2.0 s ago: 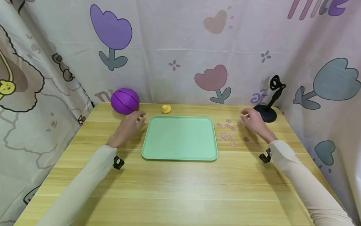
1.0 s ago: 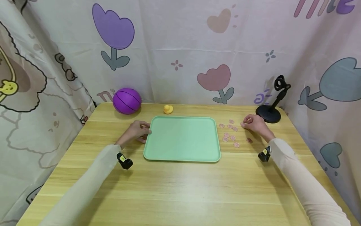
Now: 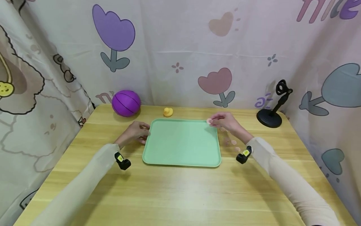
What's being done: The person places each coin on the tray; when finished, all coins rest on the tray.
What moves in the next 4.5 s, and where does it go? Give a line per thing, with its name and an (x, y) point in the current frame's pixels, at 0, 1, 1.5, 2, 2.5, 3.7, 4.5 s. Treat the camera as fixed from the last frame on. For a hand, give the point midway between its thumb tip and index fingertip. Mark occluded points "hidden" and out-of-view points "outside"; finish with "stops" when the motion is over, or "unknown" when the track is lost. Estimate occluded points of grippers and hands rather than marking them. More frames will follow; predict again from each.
pink coin: (209, 121) (168, 125) stops
pink coin: (232, 125) (232, 125) (232, 125) (232, 125) hidden (232, 126) (219, 119)
right hand: (207, 121) (164, 125) (164, 126) (168, 119) (206, 116) (230, 125) (217, 119)

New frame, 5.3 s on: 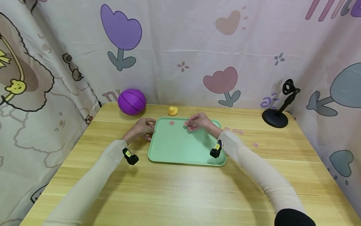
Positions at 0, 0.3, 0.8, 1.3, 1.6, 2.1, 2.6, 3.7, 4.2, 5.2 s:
pink coin: (186, 124) (177, 126) (171, 128) stops
pink coin: (241, 133) (241, 133) (241, 133) (241, 133) (241, 133) (241, 133) (241, 133) (240, 132) (241, 131) (199, 126)
right hand: (183, 124) (173, 126) (168, 127) (167, 131) (167, 130) (170, 129) (197, 123) (238, 131) (239, 131) (196, 126)

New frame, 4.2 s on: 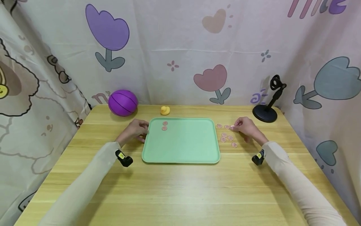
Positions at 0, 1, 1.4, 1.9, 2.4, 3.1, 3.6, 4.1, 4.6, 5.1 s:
pink coin: (232, 128) (191, 125) (178, 125) (165, 132) stops
right hand: (231, 128) (188, 124) (173, 124) (162, 131) (161, 134) (161, 135) (174, 126) (204, 118) (226, 120) (225, 126)

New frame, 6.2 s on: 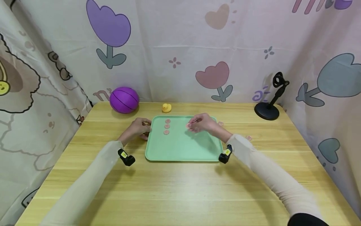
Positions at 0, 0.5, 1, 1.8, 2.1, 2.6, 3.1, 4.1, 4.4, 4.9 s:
pink coin: (189, 126) (169, 138) (165, 139) stops
pink coin: (221, 124) (221, 124) (221, 124) (221, 124) (221, 124) (221, 124) (221, 124) (194, 127) (183, 133) (168, 144)
right hand: (185, 127) (166, 138) (163, 140) (185, 131) (208, 122) (222, 121) (218, 123) (192, 128) (180, 135) (165, 145)

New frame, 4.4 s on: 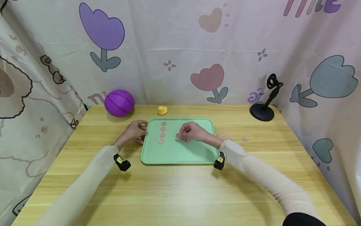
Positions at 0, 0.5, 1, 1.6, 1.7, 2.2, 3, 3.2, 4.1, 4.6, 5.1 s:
pink coin: (178, 136) (163, 146) (160, 148) stops
pink coin: (222, 134) (222, 134) (222, 134) (222, 134) (222, 134) (222, 134) (222, 134) (222, 134) (222, 134) (215, 127) (197, 123)
right hand: (176, 137) (160, 148) (157, 151) (160, 150) (162, 148) (188, 126) (220, 120) (221, 126) (219, 134) (212, 127) (194, 123)

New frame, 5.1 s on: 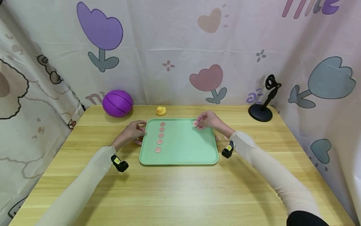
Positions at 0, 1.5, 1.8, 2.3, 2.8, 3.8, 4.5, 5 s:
pink coin: (196, 124) (170, 125) stops
pink coin: (227, 138) (227, 138) (227, 138) (227, 138) (227, 138) (227, 138) (213, 125) (188, 126)
right hand: (193, 124) (168, 126) (170, 125) (182, 122) (211, 121) (224, 137) (209, 126) (184, 127)

